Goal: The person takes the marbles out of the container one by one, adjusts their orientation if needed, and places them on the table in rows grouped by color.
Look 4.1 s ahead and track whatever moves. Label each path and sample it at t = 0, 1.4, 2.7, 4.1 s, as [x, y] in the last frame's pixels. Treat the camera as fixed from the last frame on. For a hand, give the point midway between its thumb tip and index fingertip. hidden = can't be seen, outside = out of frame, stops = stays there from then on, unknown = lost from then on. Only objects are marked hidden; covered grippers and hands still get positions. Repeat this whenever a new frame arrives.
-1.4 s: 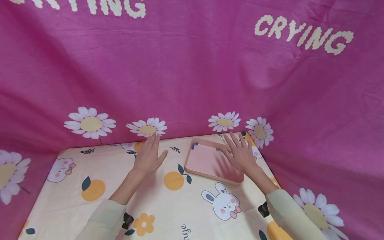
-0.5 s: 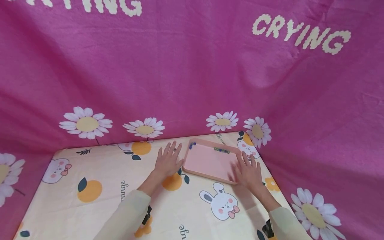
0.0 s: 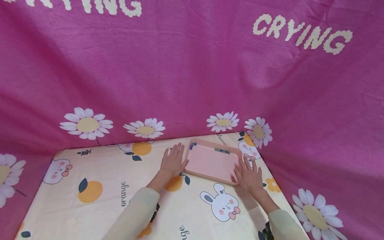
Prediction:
pink rectangular tray: [212, 161] [213, 161] [213, 161] [204, 161]
left hand: [189, 151] [189, 157] [189, 156] [181, 158]

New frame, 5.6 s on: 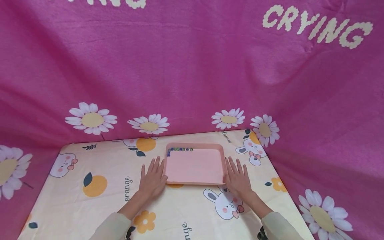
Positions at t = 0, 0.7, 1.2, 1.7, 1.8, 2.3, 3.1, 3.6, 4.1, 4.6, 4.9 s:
pink rectangular tray: [194, 164] [189, 170] [186, 175] [185, 177] stops
left hand: [169, 165] [162, 173] [159, 179] [159, 182] [159, 182] [159, 181] [162, 179] [162, 179] unknown
right hand: [226, 164] [221, 168] [218, 171] unknown

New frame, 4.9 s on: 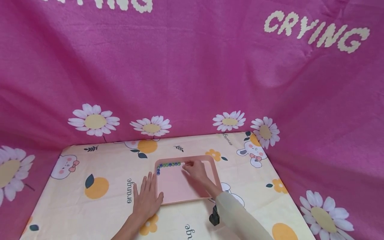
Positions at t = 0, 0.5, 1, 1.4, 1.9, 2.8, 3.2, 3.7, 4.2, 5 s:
green glass marble: [179, 164] [179, 164] [179, 164] [179, 164] [179, 164] [179, 171] [170, 195] [166, 215] stops
right hand: [186, 162] [184, 162] [182, 162] [182, 162] [183, 161] [181, 169] [173, 193] [170, 213] stops

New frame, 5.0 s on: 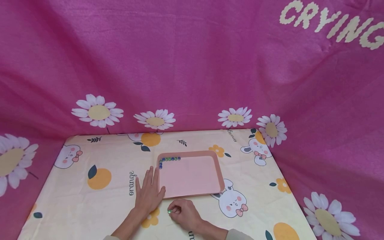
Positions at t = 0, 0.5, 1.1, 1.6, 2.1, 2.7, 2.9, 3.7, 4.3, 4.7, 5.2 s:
green glass marble: [176, 159] [176, 159] [176, 159] [176, 159] [176, 159] [176, 159] [176, 159] [175, 159] [176, 159] [176, 159] [178, 168]
right hand: [173, 208] [174, 208] [175, 200] [182, 171] [182, 160] [181, 159] [181, 159] [179, 158] [180, 157] [180, 159] [181, 166]

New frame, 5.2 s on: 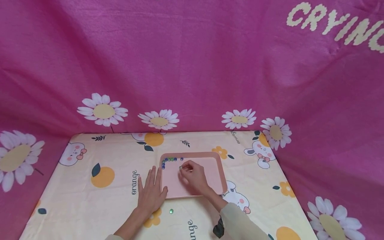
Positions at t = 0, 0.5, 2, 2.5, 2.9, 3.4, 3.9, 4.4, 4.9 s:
green glass marble: [181, 168] [182, 181] [181, 210] stops
right hand: [184, 167] [185, 179] [183, 207] [183, 207] [182, 207] [183, 207] [183, 207] [182, 198] [184, 169]

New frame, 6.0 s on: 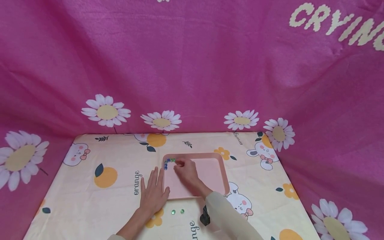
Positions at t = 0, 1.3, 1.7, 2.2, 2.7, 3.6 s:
green glass marble: [175, 161] [175, 161] [175, 161] [179, 165] [183, 169] [192, 188]
right hand: [178, 162] [178, 158] [178, 159] [182, 163] [187, 166] [194, 185]

